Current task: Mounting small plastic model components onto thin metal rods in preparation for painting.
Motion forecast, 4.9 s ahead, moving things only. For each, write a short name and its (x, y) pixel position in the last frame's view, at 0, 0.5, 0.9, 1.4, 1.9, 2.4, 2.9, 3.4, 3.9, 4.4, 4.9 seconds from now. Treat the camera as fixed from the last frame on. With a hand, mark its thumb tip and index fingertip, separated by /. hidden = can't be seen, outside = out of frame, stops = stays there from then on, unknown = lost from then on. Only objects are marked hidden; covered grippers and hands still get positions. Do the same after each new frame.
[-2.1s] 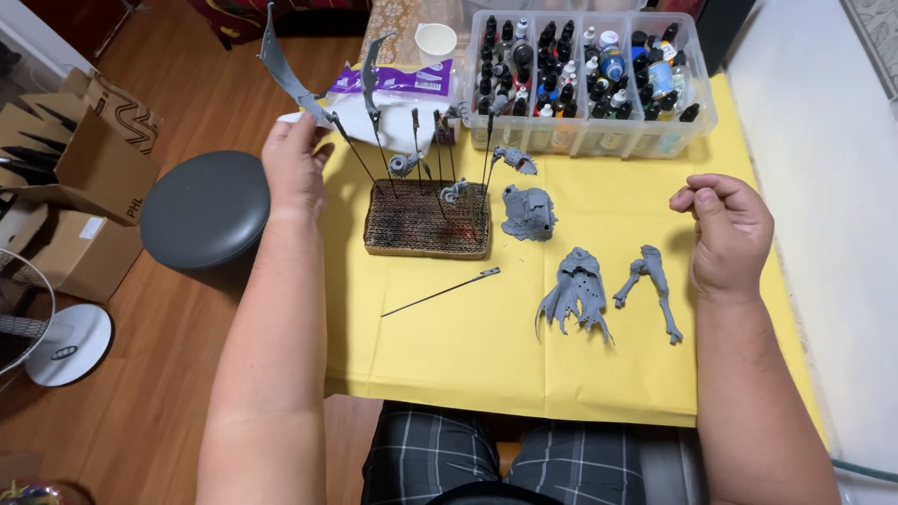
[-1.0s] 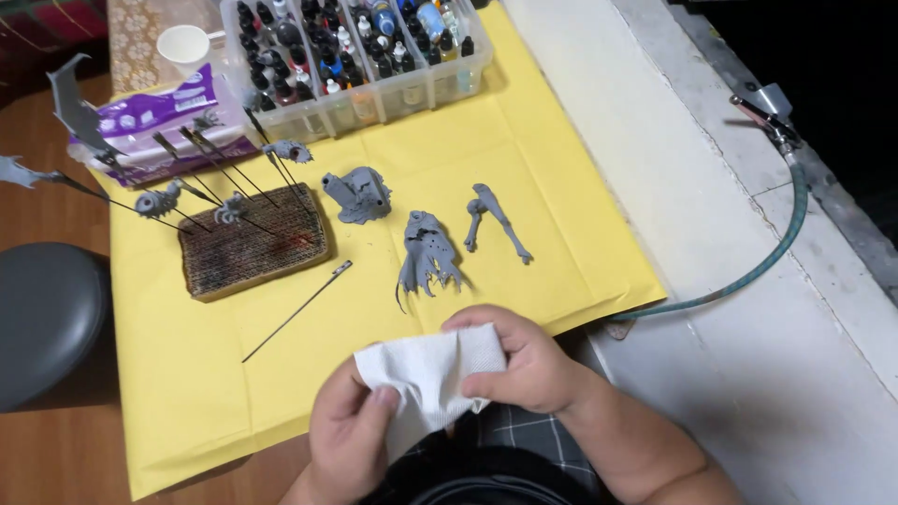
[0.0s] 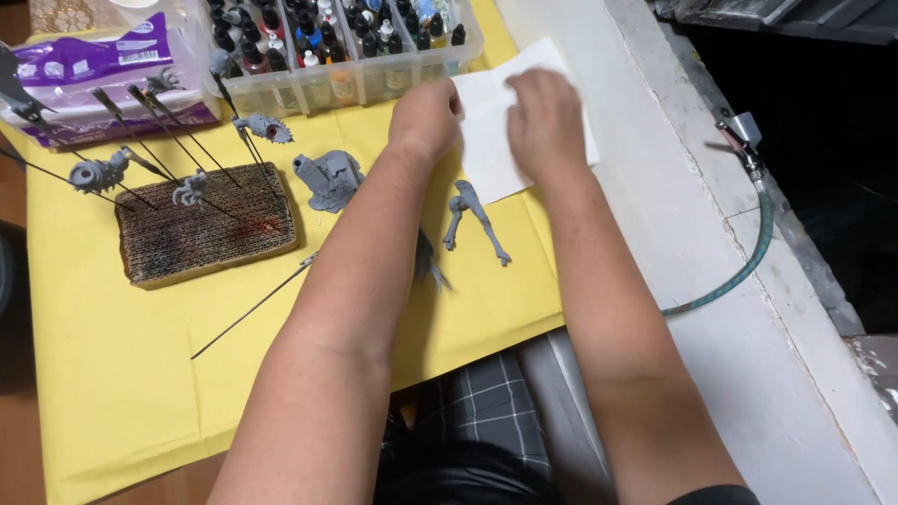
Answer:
gray tattered cloak model piece: (427, 260) (427, 260) (427, 260) (427, 260) (427, 260) (427, 260) (419, 169) (420, 148) stops
left hand: (430, 118)/(451, 120) (437, 144)/(442, 150) (449, 143)/(463, 136) (443, 152)/(448, 167) (451, 134)/(437, 153) (318, 297)/(318, 290) (356, 258)/(358, 252) (328, 276)/(317, 230) (334, 330)/(350, 280) (400, 373)/(441, 375) (362, 355)/(405, 342)
right hand: (521, 106)/(509, 82) (505, 161)/(505, 141) (482, 194)/(483, 170) (511, 159)/(516, 163) (485, 166)/(497, 172) (408, 217)/(400, 196) (413, 150)/(413, 122) (417, 218)/(391, 197) (378, 279)/(358, 233) (359, 289)/(328, 249) (358, 343)/(315, 316)

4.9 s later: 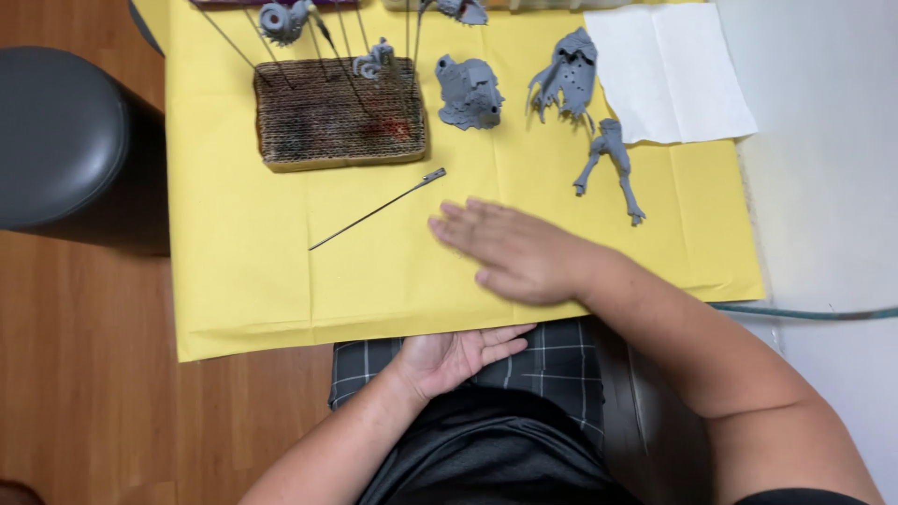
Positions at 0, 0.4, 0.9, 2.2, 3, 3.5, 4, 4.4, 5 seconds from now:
thin metal rod with alligator clip: (379, 209) (379, 209) (379, 209) (379, 209) (379, 209) (379, 209) (379, 209) (427, 202) (476, 210)
left hand: (460, 287)/(506, 284) (439, 287)/(488, 284) (441, 288)/(489, 286) (452, 334)/(506, 316) (645, 418)/(691, 333) (564, 405)/(578, 387) (399, 218)/(400, 210) (372, 224)/(375, 226) (432, 237)/(439, 217)
right hand: (478, 274)/(436, 237) (471, 263)/(434, 213) (451, 366)/(424, 329) (608, 372)/(572, 334) (694, 212)/(672, 177) unknown

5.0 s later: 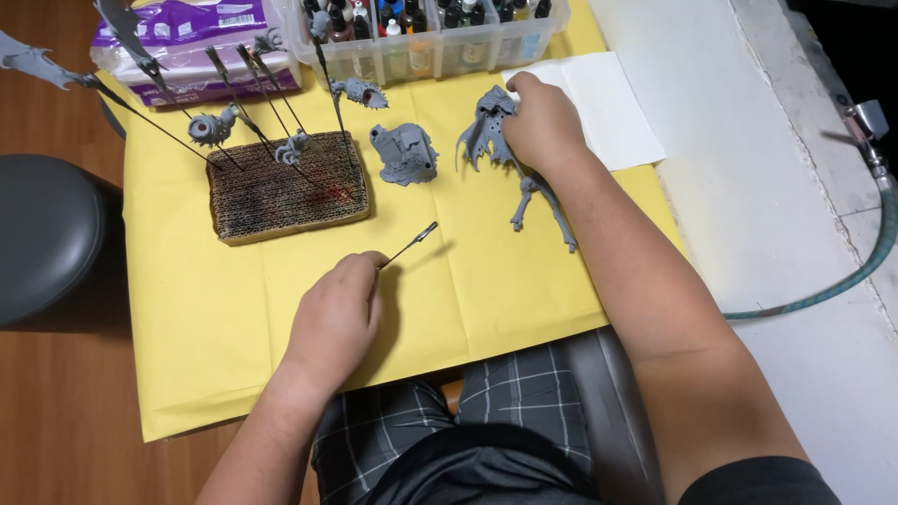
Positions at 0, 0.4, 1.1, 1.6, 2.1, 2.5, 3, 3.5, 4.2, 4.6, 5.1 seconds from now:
gray tattered cloak model piece: (490, 126) (495, 129) (479, 162) (495, 191) (511, 219) (468, 162) (470, 154) (462, 144) (466, 139) (460, 139) (456, 138)
thin metal rod with alligator clip: (397, 255) (446, 148) (468, 86) (501, 110) (616, 94) (588, 103) (537, 92) (605, 154) (606, 152) (608, 155) (607, 164)
left hand: (375, 283)/(381, 264) (438, 185)/(449, 167) (471, 151)/(478, 120) (481, 167)/(501, 152) (504, 192)/(528, 185) (449, 136)/(472, 133) (441, 138)/(445, 116) (443, 150)/(429, 106) (460, 157)/(449, 106) (451, 156)/(442, 110) (442, 143)/(444, 119)
right hand: (522, 119)/(515, 85) (518, 120)/(521, 83) (500, 144)/(498, 112) (524, 103)/(505, 88) (707, 54)/(690, 43) (620, 67)/(603, 74) (553, 103)/(543, 100) (498, 138)/(498, 142) (492, 137)/(496, 138) (490, 139)/(491, 140) (480, 146)/(488, 144)

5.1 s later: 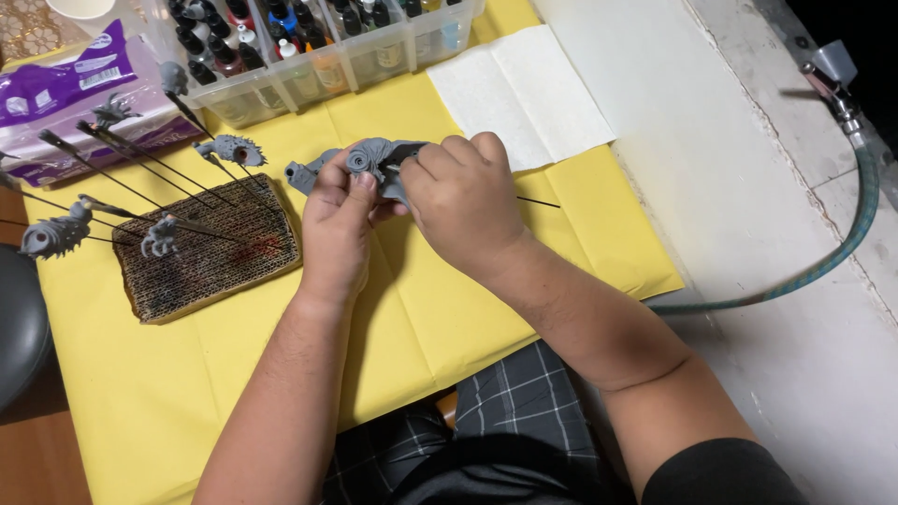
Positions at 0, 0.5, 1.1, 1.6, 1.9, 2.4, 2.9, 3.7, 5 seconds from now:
gray tattered cloak model piece: (382, 164) (381, 161) (381, 164) (389, 170) (390, 173) (378, 179) (382, 175) (384, 179) (394, 184)
thin metal rod with alligator clip: (526, 199) (524, 216) (525, 212) (527, 202) (405, 171) (406, 184) stops
left hand: (365, 173)/(363, 145) (368, 179)/(357, 140) (375, 181)/(363, 137) (373, 172)/(359, 140) (378, 173)/(363, 127) (366, 171)/(350, 121) (358, 171)/(353, 123) (372, 172)/(363, 128) (379, 177)/(374, 140)
right hand: (403, 175)/(411, 170) (407, 166)/(408, 171) (404, 166)/(405, 171) (397, 174)/(403, 165) (405, 169)/(403, 166) (410, 182)/(406, 186) stops

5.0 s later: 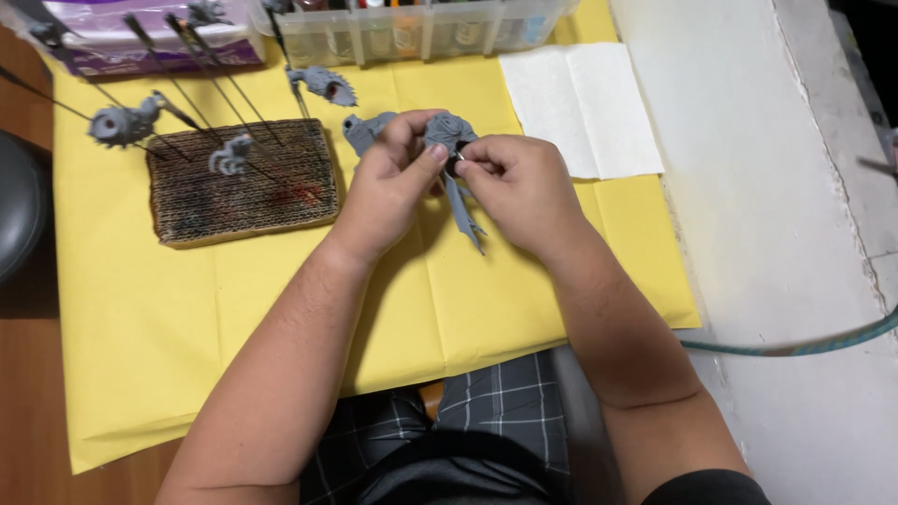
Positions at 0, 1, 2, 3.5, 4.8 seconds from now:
gray tattered cloak model piece: (452, 160) (445, 161) (445, 157) (467, 151) (460, 122)
thin metal rod with alligator clip: (464, 159) (519, 203) (506, 140) (474, 175) (493, 175)
left hand: (439, 150)/(443, 111) (410, 128)/(434, 125) (411, 133)/(422, 106) (463, 174)/(450, 109) (437, 146)/(433, 77)
right hand: (471, 169)/(462, 165) (483, 159)/(487, 163) (516, 143)/(499, 133) (479, 175)/(477, 185) (491, 170)/(481, 170)

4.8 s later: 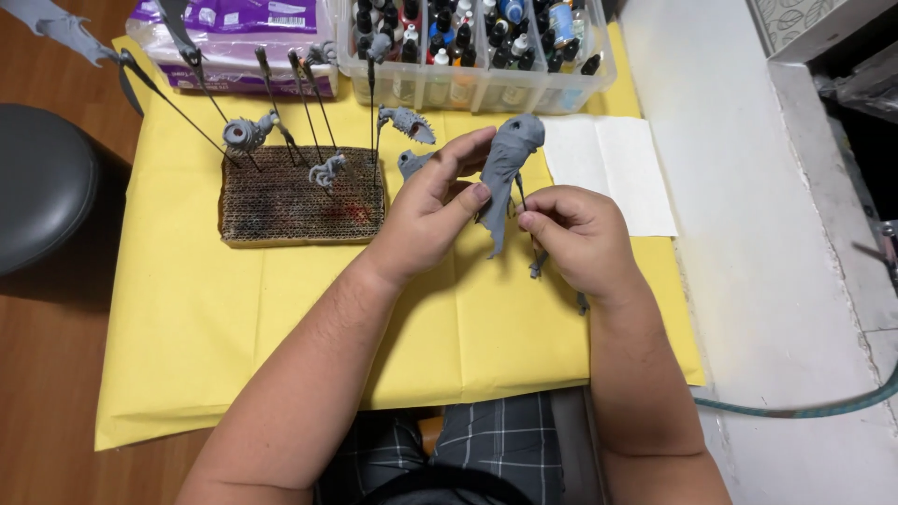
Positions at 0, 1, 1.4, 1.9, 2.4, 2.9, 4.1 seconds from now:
gray tattered cloak model piece: (507, 168) (597, 150) (572, 131) (576, 137) (553, 139) (608, 153) (524, 229)
thin metal rod with alligator clip: (528, 217) (533, 195) (524, 177) (523, 176) (506, 203) (542, 198) (557, 294)
left hand: (486, 186)/(492, 129) (513, 216)/(515, 211) (509, 204)/(507, 207) (506, 205)/(506, 209) (502, 206)/(506, 212) (512, 225)/(517, 223) (496, 195)/(530, 159)
right hand: (526, 213)/(518, 212) (535, 186)/(537, 184) (556, 185)/(554, 182) (654, 158)/(638, 126) (569, 188)/(574, 148) (602, 178)/(621, 112) (543, 189)/(501, 194)

